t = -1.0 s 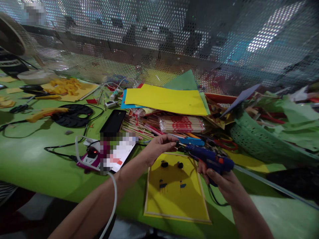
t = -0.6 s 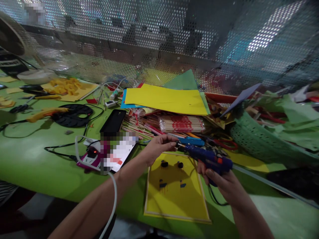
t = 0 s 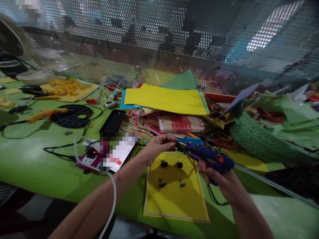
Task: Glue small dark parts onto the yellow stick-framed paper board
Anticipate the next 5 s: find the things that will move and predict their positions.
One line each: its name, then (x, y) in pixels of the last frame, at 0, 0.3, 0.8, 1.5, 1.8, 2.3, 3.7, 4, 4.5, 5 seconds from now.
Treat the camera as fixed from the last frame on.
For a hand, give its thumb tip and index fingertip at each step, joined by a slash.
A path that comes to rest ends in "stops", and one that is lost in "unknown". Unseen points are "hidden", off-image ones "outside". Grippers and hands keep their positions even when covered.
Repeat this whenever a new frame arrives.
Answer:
blue hot glue gun: (212, 159) (213, 159) (211, 159) (241, 164) (246, 164) (250, 164) (247, 163) (246, 162) (313, 187) (289, 206)
small dark round part: (177, 143) (177, 143) (176, 142) (170, 175) (165, 184) (165, 184) (165, 185) (165, 186) (163, 184) (163, 184)
left hand: (177, 144)/(176, 141) (176, 143)/(176, 140) (176, 143)/(175, 140) (169, 178)/(170, 173) (163, 187)/(166, 185) (163, 187)/(166, 186) (164, 192)/(166, 184) (162, 190)/(163, 184) (161, 182)/(161, 180) (177, 162)/(176, 161)
right hand: (206, 168)/(203, 172) (207, 168)/(203, 172) (208, 169)/(202, 172) (236, 164)/(219, 163) (236, 163)/(219, 160) (238, 165)/(222, 165) (235, 163)/(220, 162) (237, 163)/(219, 161) (311, 189)/(264, 176) (279, 199)/(269, 210)

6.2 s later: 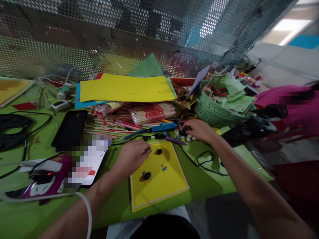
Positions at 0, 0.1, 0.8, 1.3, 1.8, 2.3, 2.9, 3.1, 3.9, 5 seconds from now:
small dark round part: (181, 126) (183, 126) (159, 130) (145, 138) (163, 135) stops
left hand: (150, 149)/(150, 151) (150, 149)/(150, 150) (160, 136)/(163, 127) (138, 140)/(146, 134) (162, 141)/(164, 131) (164, 136)/(164, 132) (161, 138)/(164, 134) stops
right hand: (187, 131)/(183, 129) (187, 130)/(185, 127) (162, 134)/(165, 132) (167, 132)/(166, 127) (164, 133)/(168, 135) (165, 134)/(165, 132) (164, 138)/(163, 135) stops

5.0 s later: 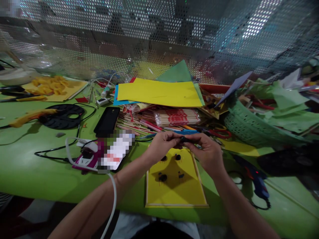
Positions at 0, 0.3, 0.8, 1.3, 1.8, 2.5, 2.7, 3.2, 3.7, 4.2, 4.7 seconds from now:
left hand: (183, 140)/(185, 139) (184, 139)/(186, 137) (182, 137)/(184, 133) (185, 141)/(181, 133) (183, 142)/(185, 136) stops
right hand: (186, 143)/(186, 139) (186, 142)/(187, 137) (187, 141)/(189, 138) (188, 141)/(189, 136) (184, 142)/(190, 149) (185, 142)/(188, 150) (185, 142)/(189, 151) (186, 141)/(188, 150) (186, 141)/(185, 148) (184, 142)/(187, 149) (185, 141)/(189, 149)

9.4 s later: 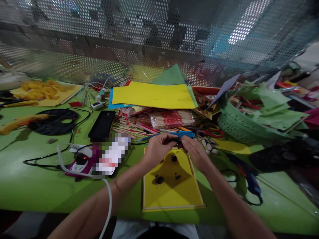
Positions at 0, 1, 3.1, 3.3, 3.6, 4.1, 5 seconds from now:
blue hot glue gun: (248, 174) (248, 174) (248, 174) (248, 174) (248, 174) (262, 181) (241, 167)
small dark round part: (179, 141) (178, 142) (174, 134) (172, 134) (169, 134) (175, 136) (178, 143)
left hand: (176, 143)/(178, 138) (173, 145)/(177, 141) (172, 137)/(175, 131) (171, 135)/(174, 132) (172, 135)/(171, 132) (175, 139)/(174, 135) (179, 149)/(180, 139)

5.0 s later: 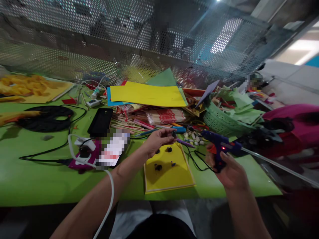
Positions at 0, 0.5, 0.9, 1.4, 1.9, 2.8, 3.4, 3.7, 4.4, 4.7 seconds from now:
blue hot glue gun: (221, 145) (208, 146) (205, 146) (204, 145) (203, 144) (203, 147) (204, 146) stops
right hand: (219, 152)/(210, 148) (206, 153)/(199, 153) (203, 152)/(198, 155) (201, 152)/(197, 155) (201, 151)/(197, 155) (200, 152)/(196, 157) (201, 151)/(198, 157) (201, 153)/(198, 157) (201, 152)/(198, 158) (204, 152)/(199, 157)

